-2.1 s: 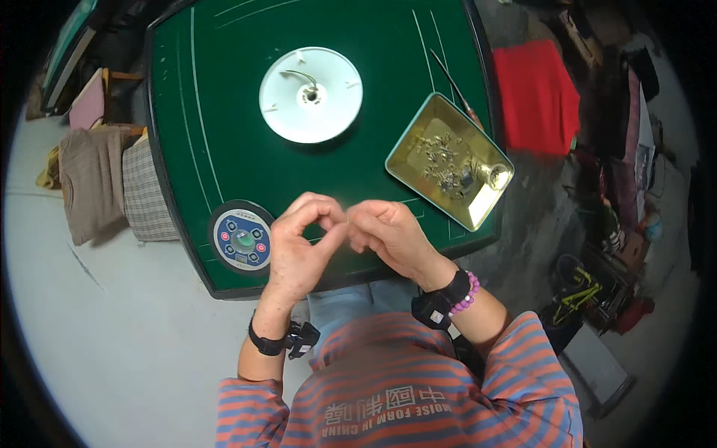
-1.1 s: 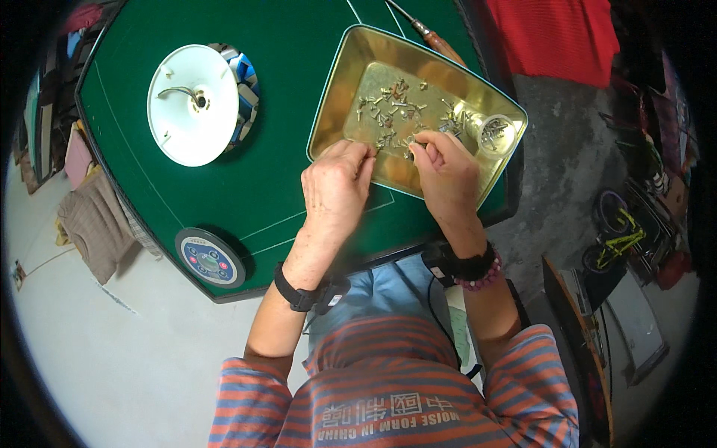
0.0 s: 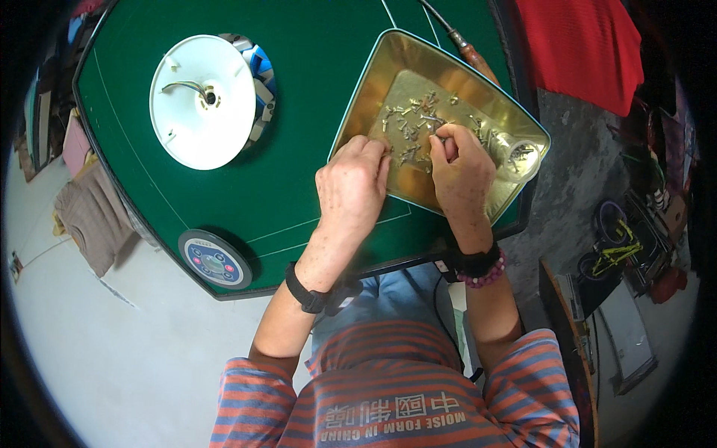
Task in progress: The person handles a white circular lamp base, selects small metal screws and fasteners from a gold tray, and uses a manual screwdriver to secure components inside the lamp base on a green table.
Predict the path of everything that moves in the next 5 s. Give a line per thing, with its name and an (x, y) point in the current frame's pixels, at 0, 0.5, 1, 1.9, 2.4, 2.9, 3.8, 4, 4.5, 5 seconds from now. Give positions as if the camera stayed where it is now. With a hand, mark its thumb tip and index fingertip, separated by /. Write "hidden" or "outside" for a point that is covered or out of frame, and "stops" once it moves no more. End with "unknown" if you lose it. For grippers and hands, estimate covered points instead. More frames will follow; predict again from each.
wooden-handled screwdriver: (454, 36) (454, 36) (454, 36) (454, 36) (454, 36) (454, 36) (454, 36) (454, 36) (454, 36) (464, 23)
small metal screw: hidden hidden hidden (277, 209) (256, 216) (262, 215) (240, 183) (210, 169) (194, 129) (199, 131)
small metal washer: hidden hidden hidden (280, 201) (257, 212) (265, 213) (240, 182) (210, 167) (194, 128) (199, 130)
left hand: (385, 158)/(383, 149) (406, 138)/(407, 132) (401, 165)/(398, 162) (279, 216)/(271, 211) (255, 221)/(251, 217) (262, 219)/(254, 207) (236, 187)/(234, 178) (206, 173)/(207, 164) (190, 133)/(192, 126) (192, 134)/(197, 129)
right hand: (436, 137)/(442, 137) (447, 156)/(453, 152) (451, 138)/(457, 133) (282, 199)/(279, 195) (260, 212)/(260, 207) (272, 218)/(270, 208) (250, 177)/(246, 164) (233, 122)/(232, 108) (217, 91)/(219, 83) (487, 38)/(495, 37)

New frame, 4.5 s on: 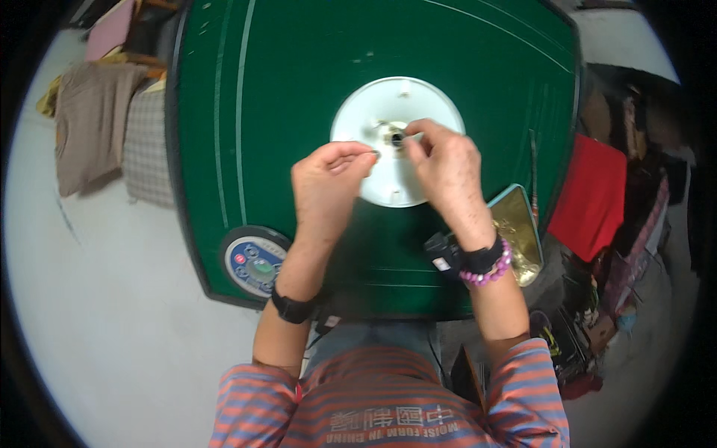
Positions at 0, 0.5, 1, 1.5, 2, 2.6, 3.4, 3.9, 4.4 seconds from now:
wooden-handled screwdriver: (534, 184) (531, 179) (542, 176) (447, 238) (450, 246) (460, 248) (465, 247) (471, 223) (471, 208)
small metal screw: (373, 153) (384, 163) (381, 162) (382, 165) (392, 175) (403, 178) (405, 176) (413, 160) (411, 156)
small metal washer: (374, 153) (386, 162) (382, 160) (383, 165) (393, 175) (402, 178) (406, 176) (413, 160) (410, 156)
left hand: (369, 155)/(368, 148) (377, 160)/(378, 157) (372, 159)/(378, 157) (373, 166)/(377, 163) (384, 177)/(386, 171) (393, 177)/(397, 170) (398, 178)/(400, 170) (412, 181)/(410, 158) (415, 174)/(414, 155)
right hand: (411, 141)/(412, 134) (536, 193)/(539, 193) (540, 218)/(539, 206) (464, 277)/(463, 260) (464, 281)/(464, 265) (475, 283)/(482, 258) (487, 285)/(492, 259) (500, 273)/(498, 245) (505, 249)/(499, 223)

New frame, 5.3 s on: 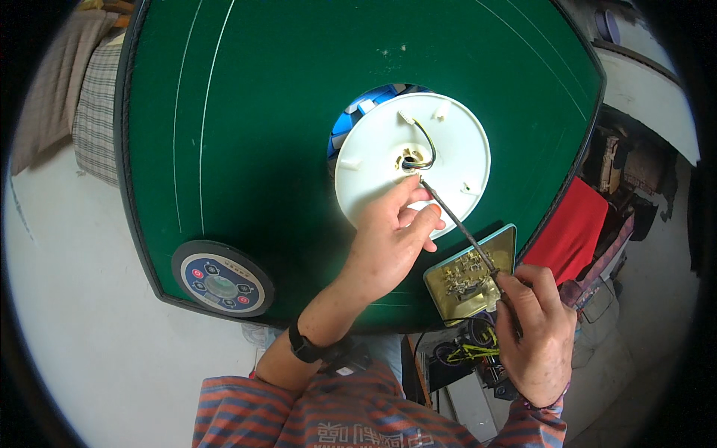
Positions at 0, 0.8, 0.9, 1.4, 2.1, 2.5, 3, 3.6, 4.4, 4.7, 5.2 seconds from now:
wooden-handled screwdriver: (478, 250) (475, 245) (475, 245) (477, 249) (479, 246) (481, 246) (485, 242) (482, 245) (494, 241) (493, 235) (492, 233)
small metal screw: (422, 181) (420, 177) (420, 177) (421, 177) (426, 179) (437, 184) (426, 178) (405, 179) (402, 185) (393, 195) (396, 192)
left hand: (431, 205)/(425, 176) (433, 208)/(422, 175) (433, 209)/(422, 176) (436, 216)/(423, 179) (372, 210)/(339, 165) (383, 192)/(393, 182) (380, 188)/(389, 170) (377, 179)/(386, 167) (459, 211)/(483, 224) (467, 182)/(482, 201) (465, 189)/(478, 202)
right hand: (509, 304)/(510, 276) (509, 303)/(508, 273) (508, 303)/(508, 273) (506, 303)/(508, 277) (504, 299)/(505, 275) (499, 289)/(500, 272) (517, 295)/(510, 270) (518, 280)/(514, 254) (522, 243)/(511, 248) (514, 289)/(523, 254) (520, 288)/(533, 260)

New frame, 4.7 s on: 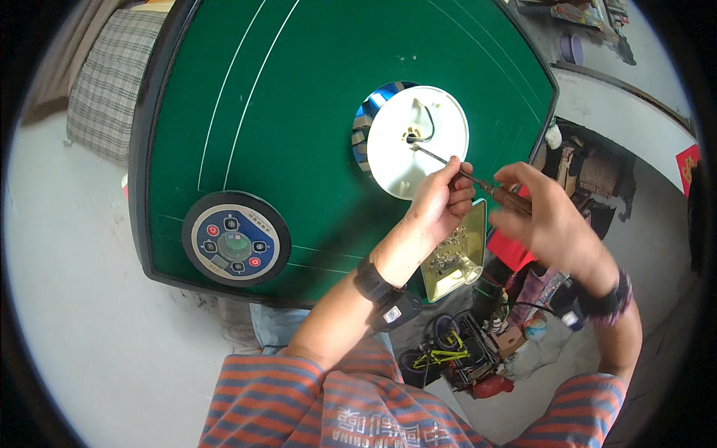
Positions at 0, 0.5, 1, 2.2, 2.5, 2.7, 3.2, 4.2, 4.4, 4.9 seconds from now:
right hand: (504, 205)/(505, 183) (507, 209)/(512, 188) (508, 213)/(513, 185) (514, 206)/(522, 192) (507, 215)/(524, 204) (510, 211)/(525, 198) (503, 207)/(523, 206) (511, 223)/(526, 203) (504, 215)/(521, 196) (510, 217)/(526, 200)

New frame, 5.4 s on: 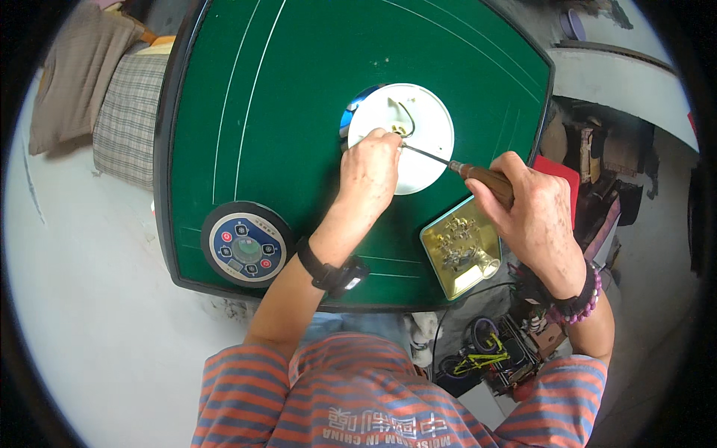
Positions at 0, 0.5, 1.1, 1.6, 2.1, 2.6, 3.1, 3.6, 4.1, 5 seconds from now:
wooden-handled screwdriver: (457, 167) (461, 167) (476, 175) (510, 196) (513, 221) (523, 240) (518, 233) (451, 220) (458, 202) (473, 238)
small metal screw: (400, 144) hidden hidden (389, 161) (421, 187) (469, 213) hidden hidden hidden hidden
small metal screw: hidden hidden hidden hidden hidden hidden hidden hidden (287, 12) (376, 156)
left hand: (395, 149)/(395, 141) (393, 147)/(395, 147) (394, 147)/(395, 145) (382, 155)/(385, 150) (418, 182)/(419, 177) (470, 211)/(466, 208) (417, 173)/(419, 157) (222, 19)/(219, 14) (275, 13)/(280, 13) (372, 155)/(375, 143)
right hand: (475, 187)/(501, 181) (477, 183)/(500, 180) (503, 190)/(518, 186) (551, 218)/(549, 219) (559, 253)/(541, 250) (561, 277)/(545, 270) (555, 271)/(538, 265) (510, 244)/(491, 248) (520, 229)/(499, 228) (544, 295)/(524, 268)

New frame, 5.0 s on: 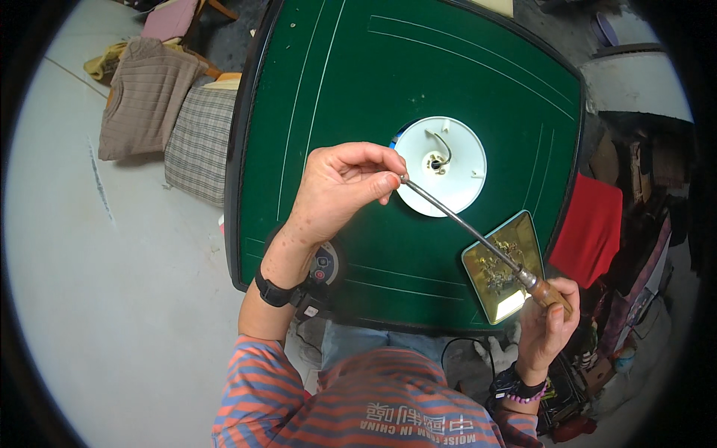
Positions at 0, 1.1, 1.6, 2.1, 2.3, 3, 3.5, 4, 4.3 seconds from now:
wooden-handled screwdriver: (497, 252) (485, 266) (494, 271) (500, 259) (501, 253) (503, 231) (499, 224) (493, 220) (491, 217)
small metal screw: (401, 177) (401, 210) (430, 213) (444, 194) (446, 190) (452, 181) (448, 178) (444, 176) (439, 172)
left hand: (397, 177)/(400, 167) (399, 217)/(404, 203) (426, 218)/(430, 209) (444, 201)/(445, 188) (448, 204)/(445, 181) (468, 200)/(452, 173) (464, 195)/(448, 174) (458, 195)/(444, 173) (450, 195)/(436, 177)
right hand: (562, 306)/(549, 283) (537, 297)/(528, 283) (539, 304)/(535, 292) (530, 299)/(537, 287) (524, 296)/(538, 279) (522, 272)/(538, 254) (518, 261)/(533, 242) (514, 257)/(530, 236) (513, 252)/(527, 230)

